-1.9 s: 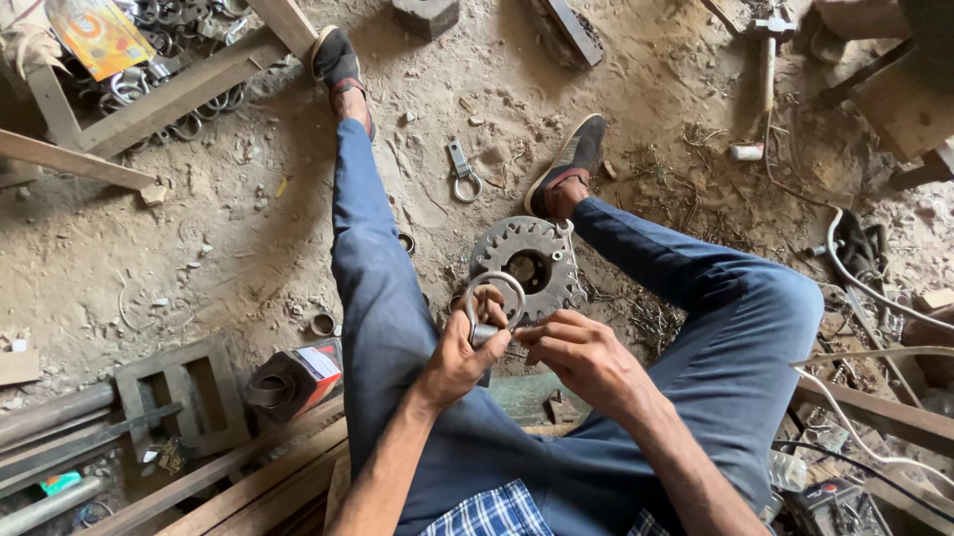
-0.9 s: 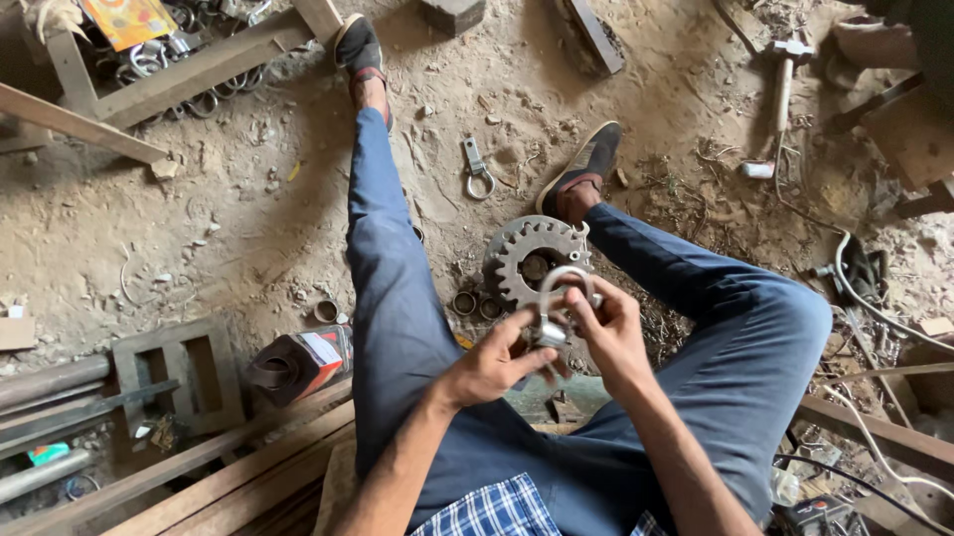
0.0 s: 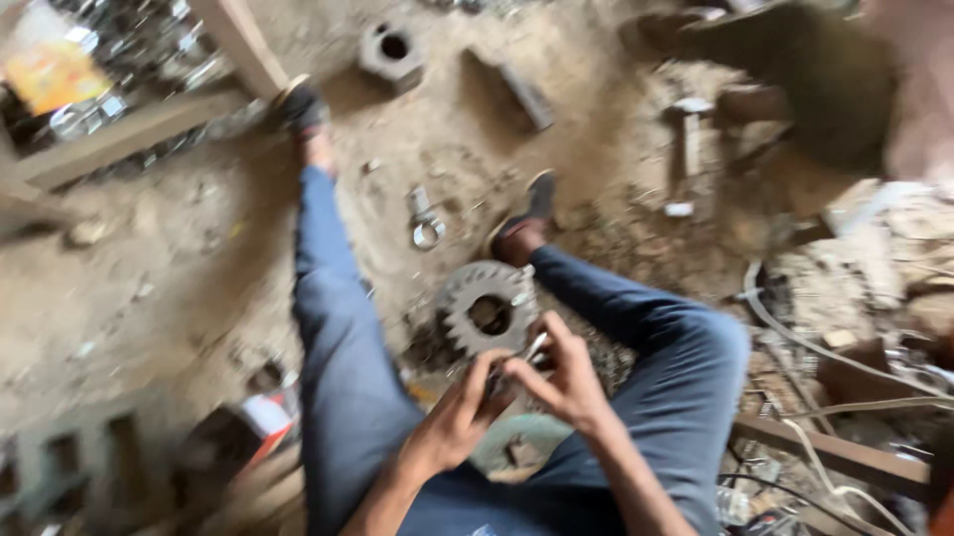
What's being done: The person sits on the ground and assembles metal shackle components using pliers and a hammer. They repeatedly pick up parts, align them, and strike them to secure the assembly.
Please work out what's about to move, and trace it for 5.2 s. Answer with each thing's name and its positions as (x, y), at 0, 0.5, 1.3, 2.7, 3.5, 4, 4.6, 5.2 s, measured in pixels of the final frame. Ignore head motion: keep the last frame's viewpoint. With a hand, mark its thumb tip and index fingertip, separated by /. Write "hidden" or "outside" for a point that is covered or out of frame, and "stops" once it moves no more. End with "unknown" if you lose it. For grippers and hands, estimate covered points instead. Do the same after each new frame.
metal ring shackle with strap and pin: (522, 362) (515, 370) (520, 349) (457, 309) (469, 317) (477, 323) (476, 316) (487, 323)
left hand: (510, 390)/(509, 353) (507, 395)/(508, 352) (524, 374)/(512, 334) (445, 326)/(471, 289) (447, 324)/(481, 302) (463, 335)/(496, 330) (485, 338)/(484, 324) (498, 355)/(499, 331)
right hand: (505, 365)/(526, 339) (497, 382)/(524, 358) (513, 345)/(536, 334) (508, 348)/(505, 331) (503, 349)/(499, 333) (506, 355)/(503, 338) (516, 324)/(517, 300) (528, 306)/(525, 292)

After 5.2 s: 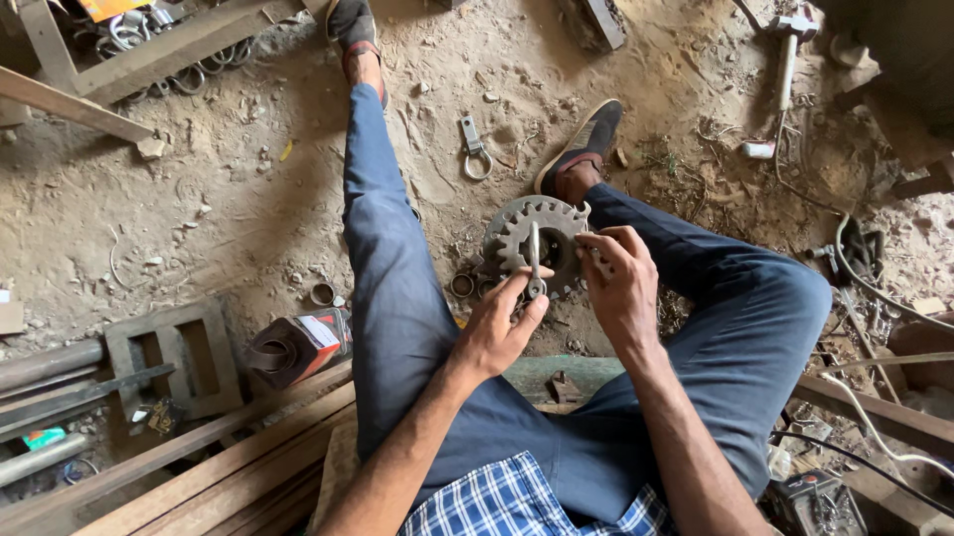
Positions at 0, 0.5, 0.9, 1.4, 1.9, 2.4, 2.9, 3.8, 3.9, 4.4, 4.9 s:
metal ring shackle with strap and pin: (535, 265) (523, 260) (555, 267) stops
left hand: (545, 299)/(547, 274) (531, 290)/(542, 270) (553, 302)/(557, 269) (553, 302)/(552, 270) (561, 297)/(549, 263) stops
right hand: (581, 250)/(579, 234) (571, 259)/(576, 243) (571, 263)/(578, 234) (567, 284)/(570, 260) (570, 300)/(569, 274) (564, 302)/(562, 280) (551, 302)/(567, 281) (598, 300)/(573, 285) (597, 296)/(578, 292) (598, 299)/(566, 281) (598, 294)/(570, 280)

